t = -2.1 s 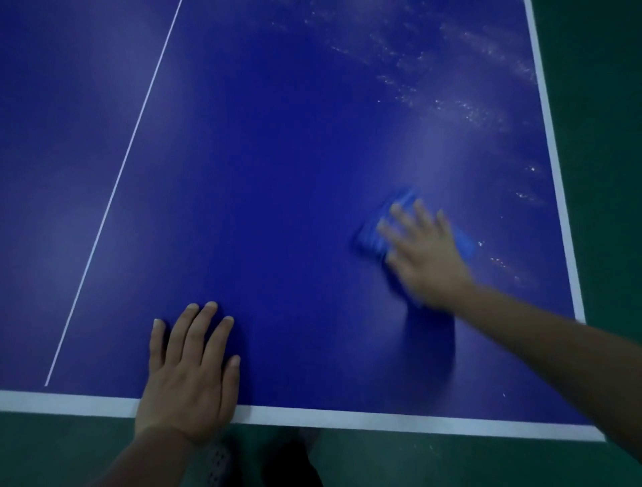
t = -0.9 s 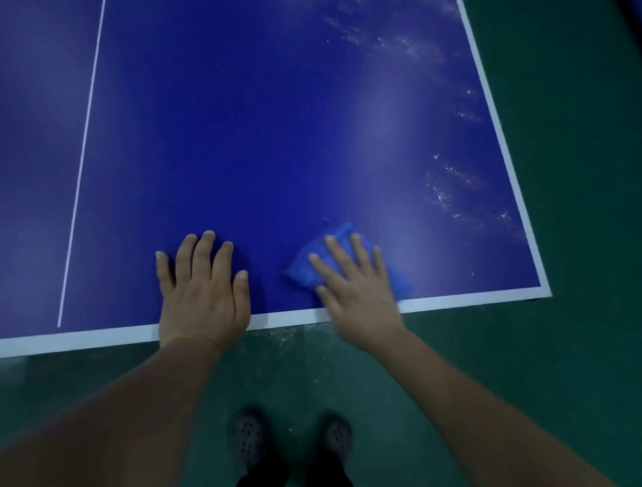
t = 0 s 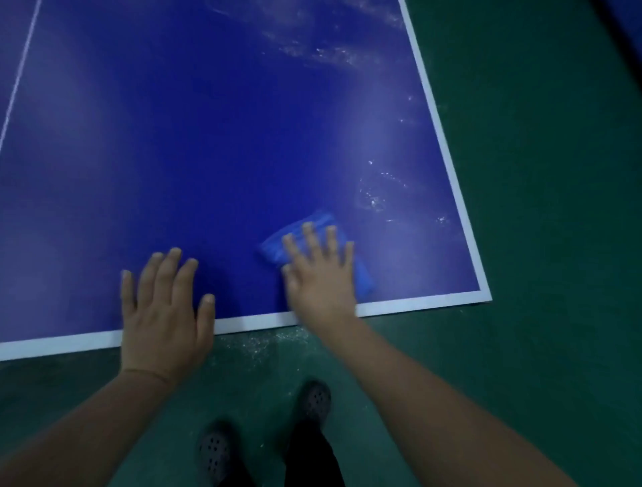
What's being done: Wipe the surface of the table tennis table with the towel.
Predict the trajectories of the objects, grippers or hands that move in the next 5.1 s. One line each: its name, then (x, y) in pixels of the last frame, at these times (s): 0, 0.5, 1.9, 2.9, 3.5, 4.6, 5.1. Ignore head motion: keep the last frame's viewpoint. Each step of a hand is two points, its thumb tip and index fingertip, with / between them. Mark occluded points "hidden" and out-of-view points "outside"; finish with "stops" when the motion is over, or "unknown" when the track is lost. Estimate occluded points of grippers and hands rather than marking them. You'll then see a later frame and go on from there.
folded blue towel: (317, 259) (421, 268) (311, 201) (444, 177) (412, 213) (444, 202) (435, 211)
left hand: (204, 295)/(183, 265) (305, 286)/(281, 259) (301, 283)/(276, 257) (306, 285)/(278, 265) (306, 286)/(279, 265) (333, 286)/(299, 271) (387, 277)/(350, 271)
right hand: (289, 265)/(292, 236) (398, 272)/(399, 246) (289, 206)/(285, 183) (427, 171)/(431, 154) (391, 203)/(400, 182) (436, 208)/(418, 193) (424, 219)/(407, 205)

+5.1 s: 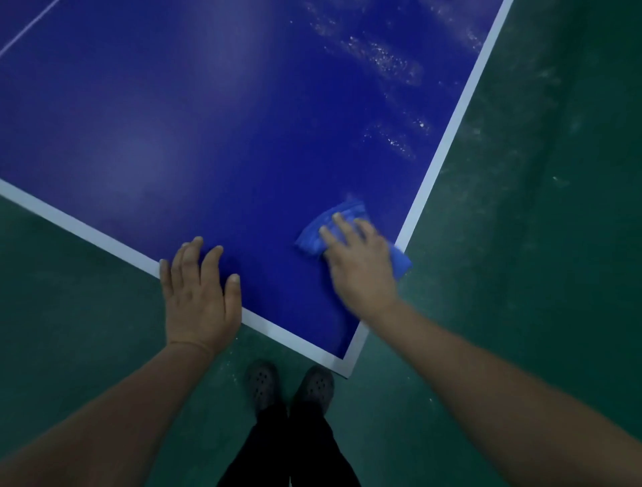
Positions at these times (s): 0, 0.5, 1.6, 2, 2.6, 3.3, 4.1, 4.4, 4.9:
folded blue towel: (352, 250) (322, 258) (333, 312) (318, 302) (378, 221) (431, 134) (368, 197) (434, 121) (419, 129)
left hand: (230, 275)/(211, 251) (231, 262)/(205, 243) (229, 263)/(207, 242) (227, 265)/(205, 241) (268, 227)/(238, 210) (265, 228)/(239, 215) stops
right hand: (332, 251)/(326, 227) (303, 265)/(295, 236) (320, 337)/(299, 313) (310, 328)/(284, 310) (362, 240)/(348, 222) (410, 128)/(419, 109) (357, 216)/(340, 197) (413, 115)/(416, 96) (397, 126)/(396, 106)

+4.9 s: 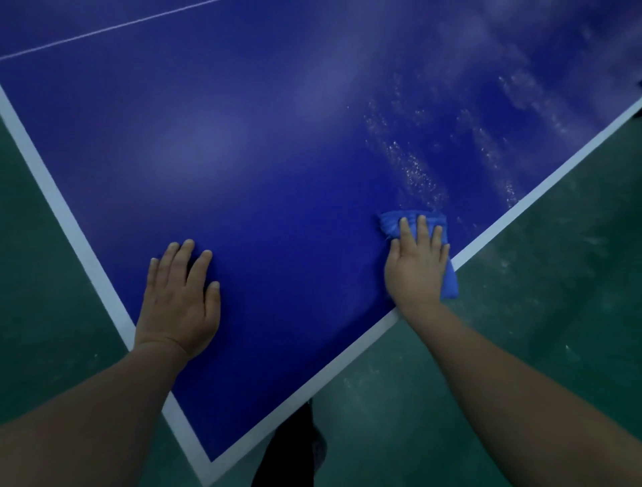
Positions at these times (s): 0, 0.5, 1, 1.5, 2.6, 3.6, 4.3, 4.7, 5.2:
folded blue towel: (418, 253) (354, 210) (411, 232) (433, 229) (367, 124) (478, 208) (439, 201) (406, 209) (430, 208)
left hand: (213, 282)/(201, 255) (294, 252)/(275, 235) (309, 246)/(288, 230) (309, 245)/(289, 229) (307, 250)/(289, 232) (311, 248)/(289, 228) (310, 246)/(289, 228) (310, 247)/(289, 230) (311, 247)/(286, 233)
right hand: (397, 241)/(406, 221) (332, 213)/(328, 192) (392, 229)/(396, 206) (413, 228)/(413, 207) (345, 109)/(357, 97) (478, 203)/(474, 188) (426, 199)/(420, 183) (395, 213)/(386, 196) (420, 218)/(406, 203)

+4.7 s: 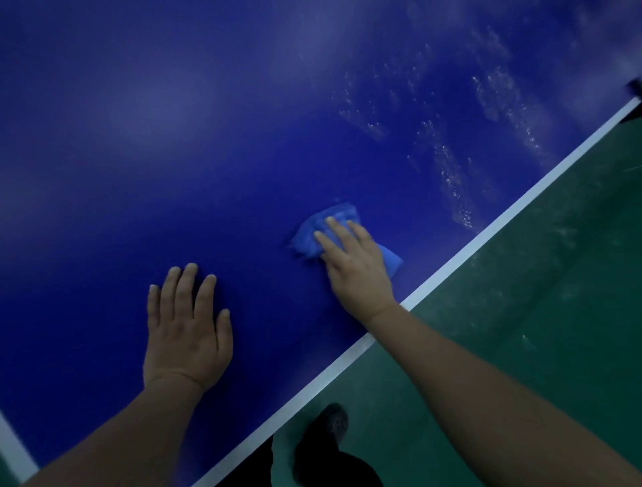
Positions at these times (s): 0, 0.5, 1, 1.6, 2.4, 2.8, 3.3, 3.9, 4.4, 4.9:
folded blue towel: (345, 251) (372, 250) (424, 230) (480, 193) (436, 149) (475, 135) (439, 145) (402, 90) (400, 87) (313, 96)
left hand: (223, 311)/(205, 281) (225, 309)/(202, 284) (365, 294)/(328, 281) (362, 293)/(326, 279) (359, 295)/(326, 281) (359, 294)/(327, 280) (293, 217)/(274, 208) (281, 183)/(252, 172) (280, 181)/(249, 173) (278, 184)/(249, 176)
right hand: (333, 255)/(324, 234) (360, 263)/(347, 243) (414, 245)/(400, 221) (465, 202)/(456, 183) (415, 152)/(410, 127) (454, 129)/(458, 109) (420, 146)/(414, 124) (381, 94)/(377, 72) (383, 92)/(374, 74) (304, 113)/(283, 99)

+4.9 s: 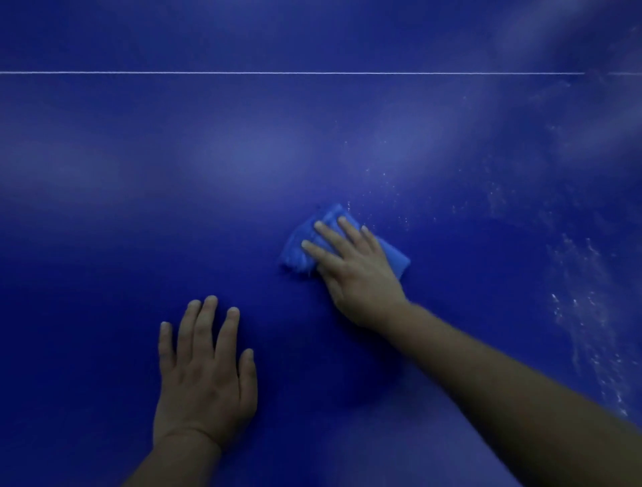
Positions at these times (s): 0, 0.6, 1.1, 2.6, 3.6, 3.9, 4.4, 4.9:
folded blue towel: (343, 253) (443, 217) (315, 208) (416, 87) (380, 96) (384, 138) (443, 103) (447, 96)
left hand: (246, 352)/(227, 318) (245, 352)/(227, 317) (246, 341)/(226, 316) (256, 232)/(229, 220) stops
right hand: (324, 268)/(309, 243) (424, 210)/(422, 189) (292, 219)/(281, 193) (393, 77)/(400, 65) (364, 94)/(354, 77) (373, 153)/(356, 140) (424, 87)/(433, 75) (428, 83)/(435, 69)

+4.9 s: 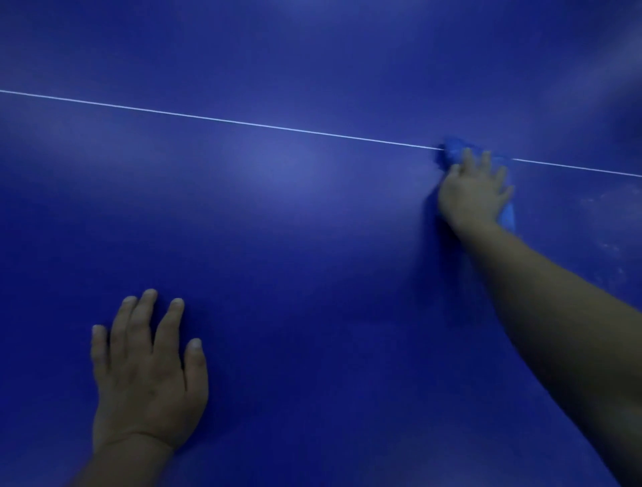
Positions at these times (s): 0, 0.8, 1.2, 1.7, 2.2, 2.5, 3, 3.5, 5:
folded blue towel: (478, 187) (392, 358) (399, 246) (462, 261) (467, 374) outside outside outside outside
left hand: (191, 342)/(169, 309) (191, 340)/(169, 306) (189, 343)/(168, 304) (192, 347)/(169, 305) (201, 463)/(191, 392) outside outside outside outside
right hand: (458, 168)/(470, 152) (382, 398)/(347, 368) (371, 254)/(359, 225) (436, 252)/(433, 225) (439, 380)/(424, 340) outside outside outside outside

